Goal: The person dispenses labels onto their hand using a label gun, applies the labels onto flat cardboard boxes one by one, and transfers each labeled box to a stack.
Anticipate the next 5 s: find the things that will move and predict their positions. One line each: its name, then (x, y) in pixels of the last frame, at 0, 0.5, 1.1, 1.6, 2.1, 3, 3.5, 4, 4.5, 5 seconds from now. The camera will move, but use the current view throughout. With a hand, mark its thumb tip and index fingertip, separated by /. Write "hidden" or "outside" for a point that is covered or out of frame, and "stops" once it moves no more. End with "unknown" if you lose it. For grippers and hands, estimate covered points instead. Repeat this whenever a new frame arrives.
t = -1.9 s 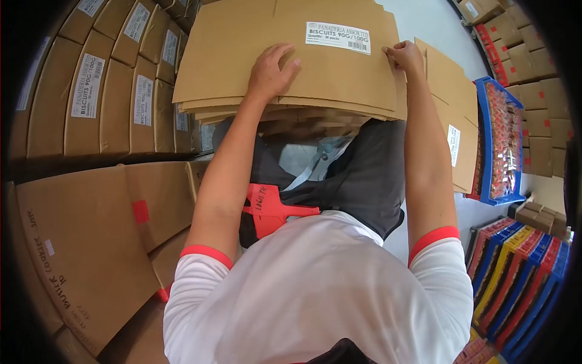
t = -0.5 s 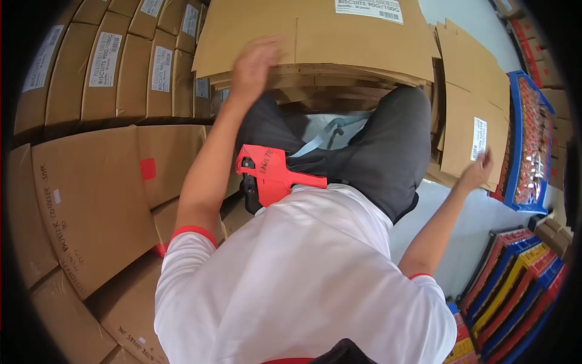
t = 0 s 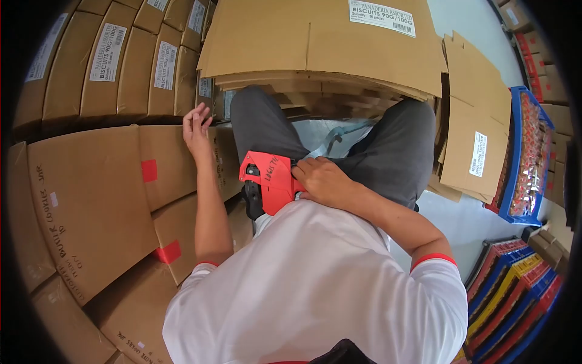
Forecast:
red label gun: (271, 180) (343, 130) (350, 142) (349, 136) (346, 124) (351, 115) (330, 137) (331, 144) (349, 120) (354, 123)
small white sticker: hidden hidden hidden hidden (291, 89) (291, 91) (321, 83) (329, 81) (315, 72) (299, 62)
left hand: (194, 112)/(199, 106) (189, 85)/(215, 66) (195, 75)/(245, 47) (198, 71)/(253, 43) (215, 70)/(274, 51) (219, 78)/(298, 66) (265, 87)/(314, 42) (256, 85)/(322, 37) (243, 99)/(307, 39) (213, 98)/(273, 23)
right hand: (304, 194)/(297, 175) (356, 152)/(331, 140) (324, 163)/(331, 137) (345, 137)/(342, 134) (323, 148)/(331, 130) (323, 142)/(332, 123) (307, 179)/(315, 148) (308, 182)/(315, 154) (323, 150)/(328, 138) (322, 152)/(328, 135)

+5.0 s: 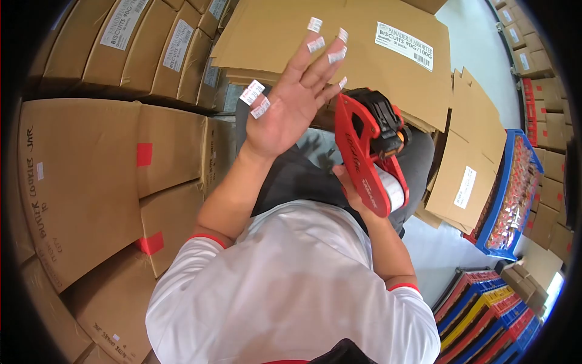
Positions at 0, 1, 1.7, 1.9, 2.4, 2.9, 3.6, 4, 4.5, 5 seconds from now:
red label gun: (371, 148) (316, 152) (268, 187) stops
flat cardboard box: (344, 44) (344, 44) (344, 44) (344, 44) (344, 44) (344, 44) (344, 44) (344, 44) (353, 44) (491, 142)
small white sticker: (343, 83) (294, 44) (308, 79) (325, 93) (336, 94) (410, 53) (427, 56) (423, 56) hidden hidden
small white sticker: hidden (286, 61) (298, 90) (312, 101) (325, 100) (314, 53) (311, 43) (311, 43) (312, 45) (333, 45)
left hand: (253, 99)/(319, 34) (159, 116)/(208, 14) (205, 78)/(260, 34) (226, 75)/(286, 41) (250, 68)/(306, 39) (253, 15)/(299, 7) (270, 13)/(302, 12) (270, 14)/(303, 12) (270, 15)/(303, 12) (292, 8)/(327, 9)
right hand: (330, 168)/(339, 153) (310, 182)/(316, 165) (295, 193)/(292, 174) (343, 122)/(345, 115) (345, 89)/(345, 84) (418, 57)/(414, 58) (426, 54)/(430, 62) (423, 56)/(433, 65) (449, 66)/(455, 73) (487, 222)/(494, 223)

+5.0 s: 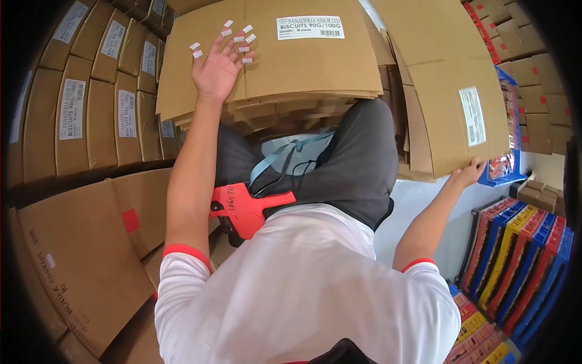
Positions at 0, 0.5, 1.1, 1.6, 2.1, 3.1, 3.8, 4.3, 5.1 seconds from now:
flat cardboard box: (446, 77) (437, 96) (437, 96) (437, 96) (437, 96) (437, 96) hidden hidden hidden
flat cardboard box: (266, 51) (266, 51) (266, 51) (266, 51) (266, 51) (289, 44) (437, 99) (435, 94) (435, 94)
small white sticker: (246, 60) (302, 58) (288, 59) (337, 24) (332, 28) hidden hidden hidden hidden
left hand: (195, 47)/(229, 30) (233, 35)/(281, 14) (216, 47)/(266, 16) (197, 50)/(226, 35) (196, 54)/(225, 37) (201, 55)/(230, 39) (222, 48)/(260, 31) (252, 58)/(288, 42) (203, 52)/(219, 39)
right hand: (476, 157)/(485, 154) (426, 100)/(424, 96) (296, 58)/(298, 61) (334, 23)/(336, 27) (329, 27)/(338, 33) (396, 46)/(403, 43) (444, 172)/(449, 172) (324, 64)/(323, 60) (327, 27)/(333, 33)

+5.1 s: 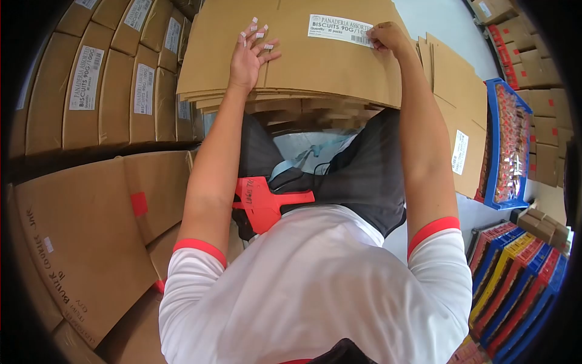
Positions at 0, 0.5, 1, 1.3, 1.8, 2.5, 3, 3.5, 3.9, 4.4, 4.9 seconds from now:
flat cardboard box: (287, 45) (287, 45) (289, 46) (294, 41) (393, 68) (460, 115) stops
left hand: (240, 35)/(256, 24) (239, 34)/(257, 25) (235, 36)/(254, 25) (241, 36)/(259, 26) (219, 41)/(251, 25) (266, 27)/(309, 15) (284, 37)/(332, 21) (254, 37)/(264, 26) (252, 40)/(264, 29) unknown
right hand: (366, 31)/(371, 38) (361, 31)/(371, 40) (385, 43)/(396, 51) (397, 35)/(396, 45) (472, 134)/(479, 126) (462, 145)/(462, 141) (347, 56)/(348, 54) (378, 34)/(378, 40) (369, 34)/(374, 40) (368, 38)/(382, 45) (393, 43)/(405, 48)

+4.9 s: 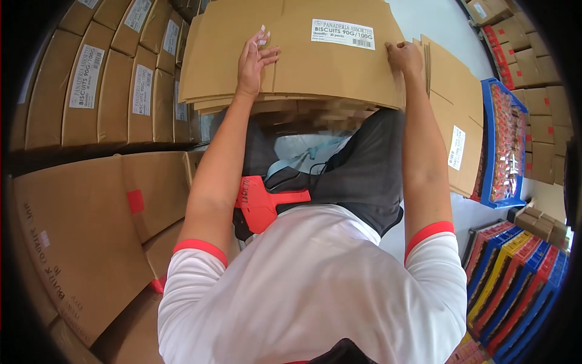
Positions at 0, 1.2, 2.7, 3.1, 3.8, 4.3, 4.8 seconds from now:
flat cardboard box: (291, 49) (452, 116) (455, 116) (455, 116) (455, 116) (455, 116) hidden
flat cardboard box: hidden (293, 50) (293, 50) (293, 50) (289, 50) (332, 45) (456, 120)
left hand: (249, 43)/(263, 32) (276, 39)/(304, 33) (256, 44)/(266, 35) (257, 44)/(267, 35) (261, 45)/(269, 35) (256, 43)/(267, 33) (294, 32)/(320, 26)
right hand: (387, 44)/(399, 49) (455, 187)/(459, 189) (363, 39)/(368, 44) (361, 38)/(368, 45) (385, 45)/(397, 49) (427, 77)/(437, 65) (466, 189)/(473, 190)

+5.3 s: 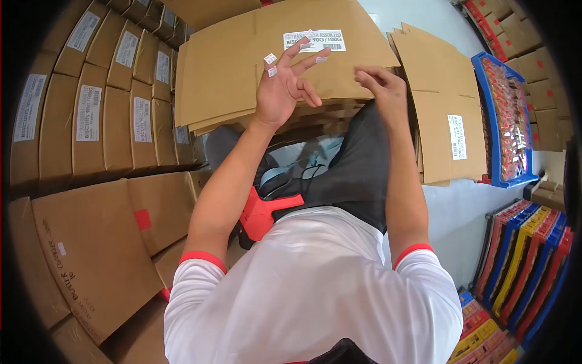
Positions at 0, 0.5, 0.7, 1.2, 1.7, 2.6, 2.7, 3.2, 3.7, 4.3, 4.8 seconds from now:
flat cardboard box: (273, 61) (273, 61) (273, 61) (273, 61) (273, 61) (307, 56) (358, 58) (447, 103) (442, 99) stops
left hand: (267, 58)/(308, 41) (267, 65)/(296, 47) (253, 61)/(254, 38) (237, 64)/(239, 53) (237, 64)/(241, 52) (231, 62)/(240, 50) (228, 63)/(239, 50) (264, 51)/(296, 53) (286, 59)/(320, 70) (252, 62)/(251, 51) (249, 66)/(249, 55)
right hand: (361, 74)/(359, 70) (317, 61)/(319, 62) (338, 40)/(338, 44) (334, 39)/(342, 46) (329, 40)/(343, 46) (415, 63)/(419, 56) (456, 100)/(462, 91) (463, 178)/(465, 175) (348, 71)/(346, 67) (349, 37)/(350, 41) (342, 37)/(349, 42)

